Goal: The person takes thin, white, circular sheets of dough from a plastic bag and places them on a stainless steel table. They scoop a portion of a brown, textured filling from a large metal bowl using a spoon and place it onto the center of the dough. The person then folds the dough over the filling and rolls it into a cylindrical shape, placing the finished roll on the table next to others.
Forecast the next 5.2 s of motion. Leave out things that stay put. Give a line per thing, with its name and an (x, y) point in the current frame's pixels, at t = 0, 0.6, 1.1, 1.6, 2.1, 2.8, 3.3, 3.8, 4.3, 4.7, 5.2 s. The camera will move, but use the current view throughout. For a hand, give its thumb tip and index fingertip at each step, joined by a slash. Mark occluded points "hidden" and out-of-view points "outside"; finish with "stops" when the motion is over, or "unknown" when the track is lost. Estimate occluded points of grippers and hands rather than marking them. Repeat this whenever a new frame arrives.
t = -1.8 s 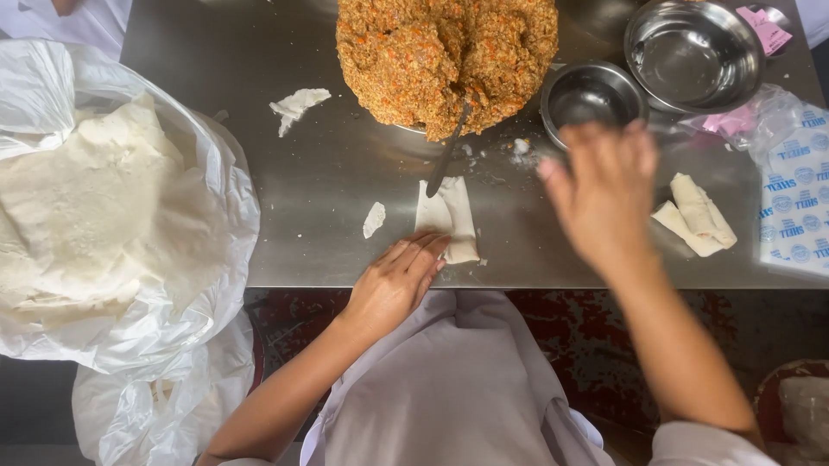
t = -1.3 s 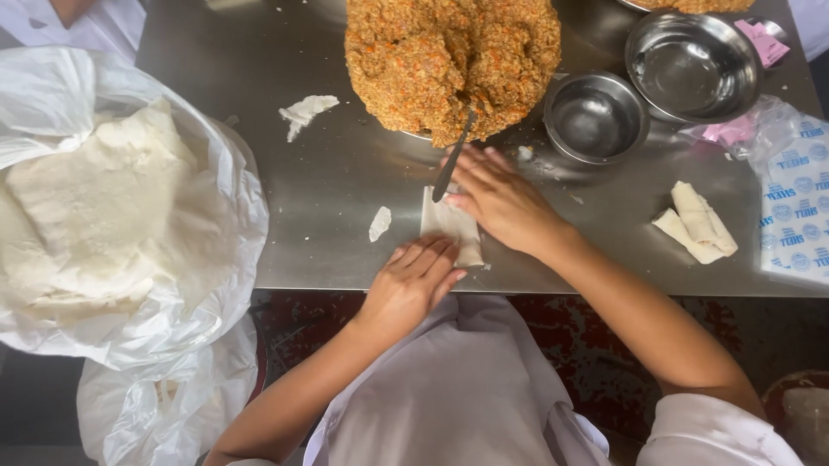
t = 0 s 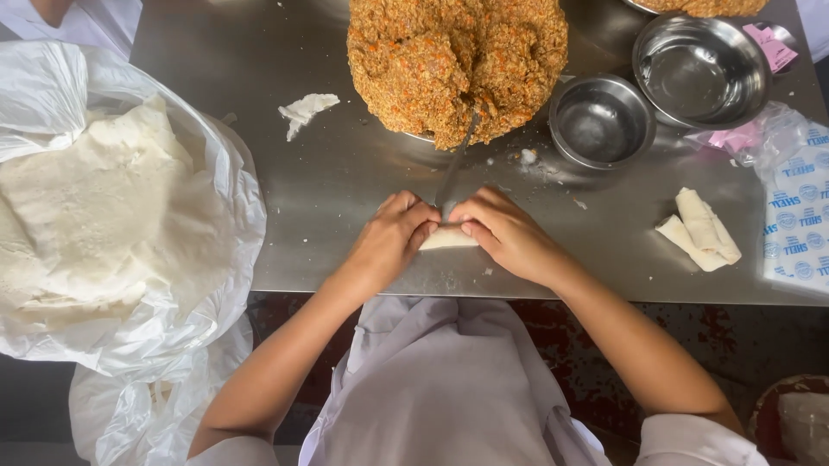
white spring roll: (447, 237) (446, 219) (444, 208) (641, 229) (654, 232) stops
thin white spring roll wrapper: hidden hidden hidden hidden hidden (491, 355) (457, 249) (456, 243) (468, 336) (463, 239) (475, 250)
left hand: (434, 223)/(437, 223) (431, 213)/(434, 218) (434, 215)/(432, 215) (250, 222)/(197, 185) (111, 199)/(90, 187) (416, 332)/(428, 319) (412, 239)/(406, 219) (480, 316)/(472, 278) (467, 329)/(484, 314) (421, 284)/(443, 275) (445, 301)/(458, 291)
right hand: (466, 226)/(451, 216) (476, 216)/(451, 211) (467, 217)/(450, 201) (654, 243)/(664, 233) (590, 250)/(597, 227) (498, 319)/(487, 299) (504, 234)/(492, 211) (520, 236)/(520, 226) (491, 328)/(483, 301) (537, 272)/(515, 261) (531, 190)/(558, 139)

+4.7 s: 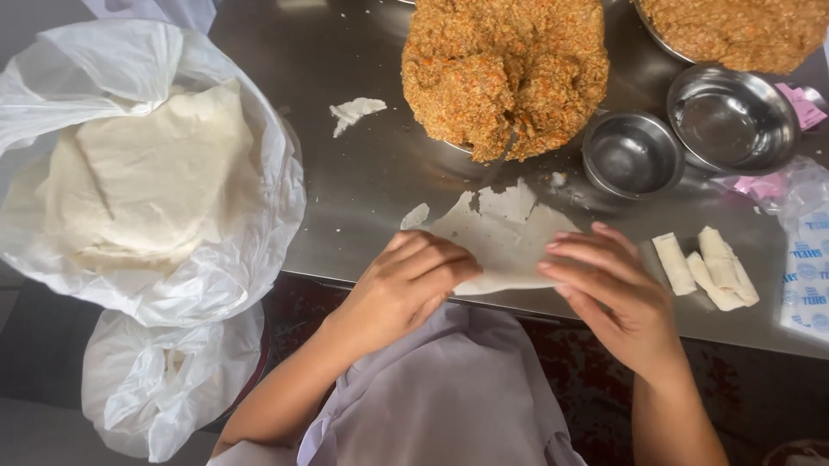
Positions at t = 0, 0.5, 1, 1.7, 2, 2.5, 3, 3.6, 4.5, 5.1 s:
thin white spring roll wrapper: (499, 242) (502, 260) (494, 255) (499, 255) (499, 256) (497, 255) (498, 259) (503, 251) (490, 240) (509, 238)
metal fork: (495, 168) (495, 168) (495, 168) (593, 106) (608, 186) (572, 274) (584, 219) (526, 159) stops
left hand: (458, 277)/(478, 273) (468, 304)/(481, 297) (477, 310)/(484, 301) (478, 308)/(483, 302) (477, 311)/(478, 307) (473, 313)/(470, 312) (473, 312)/(469, 314) (496, 248)/(496, 231) (480, 269)/(498, 250) (514, 274)/(514, 234)
right hand: (564, 283)/(545, 270) (562, 210)/(593, 165) (504, 217)/(513, 174) (570, 101)/(555, 102) (624, 175)/(605, 179) (560, 266)/(548, 272) (569, 217)/(558, 217) (523, 253)/(519, 239) (518, 272)/(505, 256) (527, 271)/(526, 238)

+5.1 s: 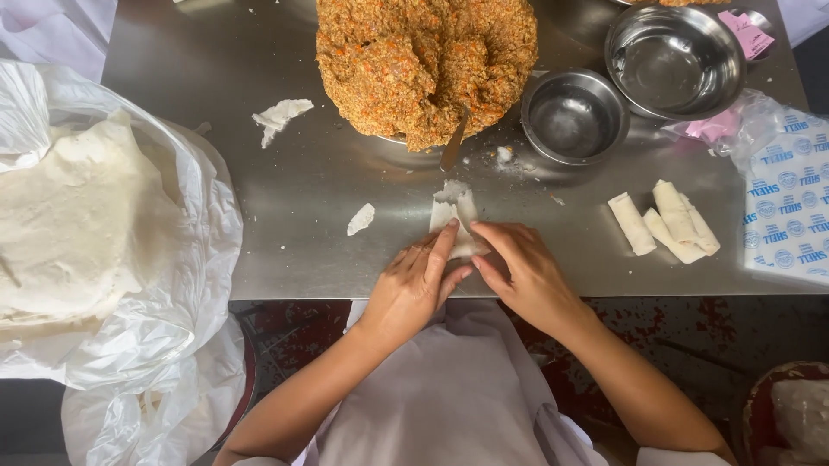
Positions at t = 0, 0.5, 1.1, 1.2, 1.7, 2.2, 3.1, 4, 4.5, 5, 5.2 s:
thin white spring roll wrapper: (456, 227) (456, 224) (453, 213) (454, 211) (453, 198) (471, 255) (641, 194) stops
thin white spring roll wrapper: hidden hidden hidden hidden hidden hidden hidden (408, 303) (415, 256) (425, 253) (426, 260)
left hand: (463, 264)/(455, 224) (444, 226)/(443, 229) (444, 210)/(445, 211) (444, 225)/(438, 222) (441, 210)/(444, 210) (459, 270)/(466, 251) (108, 235)/(84, 210) (400, 312)/(380, 255) (402, 318)/(415, 304) (405, 319)/(415, 298) (384, 299)/(357, 245)
right hand: (478, 257)/(470, 225) (482, 231)/(474, 223) (471, 215)/(465, 211) (468, 219)/(459, 203) (473, 206)/(459, 195) (473, 248)/(452, 217) (506, 258)/(496, 231) (431, 282)/(405, 273) (494, 296)/(454, 283) (433, 213)/(432, 180) (433, 221)/(429, 212)

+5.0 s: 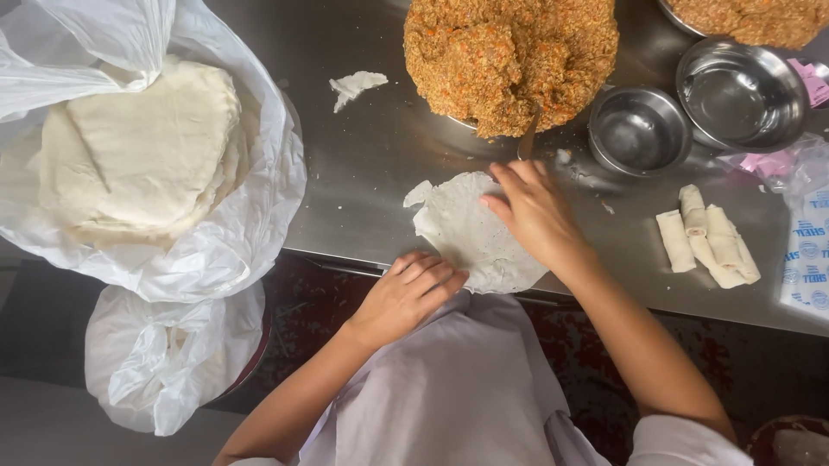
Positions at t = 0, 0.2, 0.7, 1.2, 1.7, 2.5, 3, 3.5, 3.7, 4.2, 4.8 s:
thin white spring roll wrapper: (482, 233) (481, 240) (499, 253) (509, 263) (477, 230) (465, 228) (431, 323) stops
stack of round dough wrappers: (140, 148) (140, 148) (140, 148) (140, 148) (140, 148) (140, 148) (159, 144) (328, 82) (385, 198) (416, 255) (413, 267)
left hand: (453, 292)/(465, 274) (441, 267)/(424, 213) (458, 235)/(455, 229) (456, 268)/(451, 262) (429, 288)/(427, 257) (216, 197)/(157, 143) (215, 184)/(202, 158) (120, 271)/(95, 216) (354, 272)/(345, 218) (382, 301)/(384, 284) (371, 266)/(378, 257)
right hand: (488, 200)/(493, 169) (491, 206)/(489, 197) (548, 219)/(546, 198) (565, 246)/(567, 227) (541, 166)/(511, 154) (446, 238)/(451, 231) (285, 182)/(232, 122) (384, 121)/(381, 64) (440, 210)/(432, 168) (504, 262)/(515, 215) (431, 344)/(423, 320)

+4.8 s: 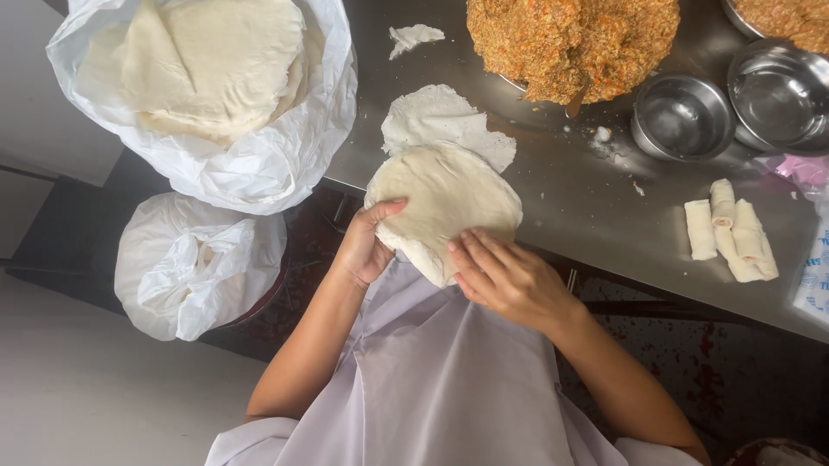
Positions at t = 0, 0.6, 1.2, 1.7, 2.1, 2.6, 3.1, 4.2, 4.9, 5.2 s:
stack of round dough wrappers: (444, 210) (423, 180) (695, 182) (498, 221) (509, 224) (510, 231) (501, 244) (480, 254) (479, 255) (477, 248)
torn thin white wrapper: hidden hidden hidden hidden hidden (477, 221) (492, 219) (513, 268) (513, 266) (519, 263)
left hand: (404, 206)/(410, 201) (415, 219)/(400, 194) (361, 164)/(350, 121) (472, 225)/(481, 232) (468, 229)/(472, 231) (472, 236)/(461, 237) (468, 249)/(462, 224) (471, 237)/(480, 208) (473, 241)/(486, 207) (456, 237)/(473, 210)
right hand: (454, 274)/(451, 250) (480, 211)/(475, 205) (742, 214)/(770, 176) (490, 261)/(513, 225) (478, 244)/(478, 246) (489, 228)/(495, 206) (470, 225)/(484, 208) (518, 215)/(533, 196) (515, 191)/(515, 211) (527, 198)/(533, 196)

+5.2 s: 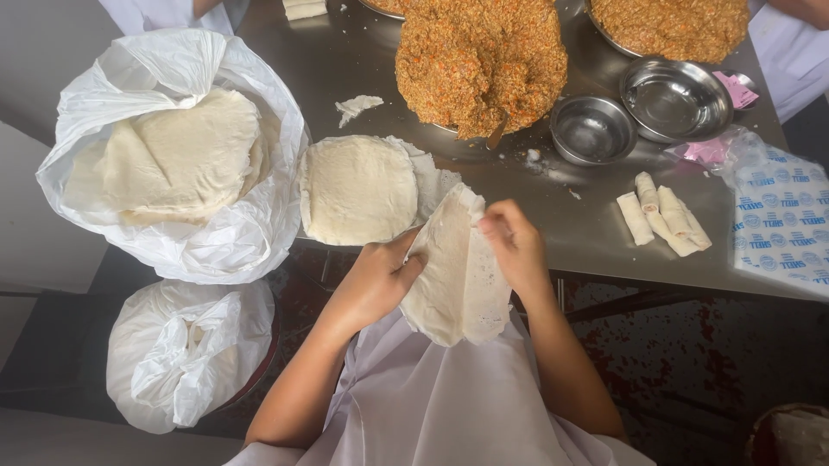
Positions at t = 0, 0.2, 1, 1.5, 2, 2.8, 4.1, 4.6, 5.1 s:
stack of round dough wrappers: (443, 268) (445, 260) (430, 226) (371, 209) (372, 190) (384, 212) (383, 206) (640, 235) (486, 238)
torn thin white wrapper: (486, 276) (493, 269) (505, 216) (483, 224) stops
left hand: (418, 260)/(430, 235) (413, 255)/(421, 230) (398, 234)/(397, 201) (320, 220)/(324, 210) (326, 230)/(328, 215) (381, 243)/(358, 217) (342, 179)/(332, 170) (345, 193)/(325, 163) (433, 253)/(436, 242)
right hand: (479, 217)/(485, 214) (479, 219)/(486, 234) (465, 231)/(465, 195) (406, 256)/(392, 234) (379, 245)/(380, 241) (368, 214)/(356, 179) (401, 159)/(397, 156) (695, 197)/(689, 232) (455, 267)/(461, 242)

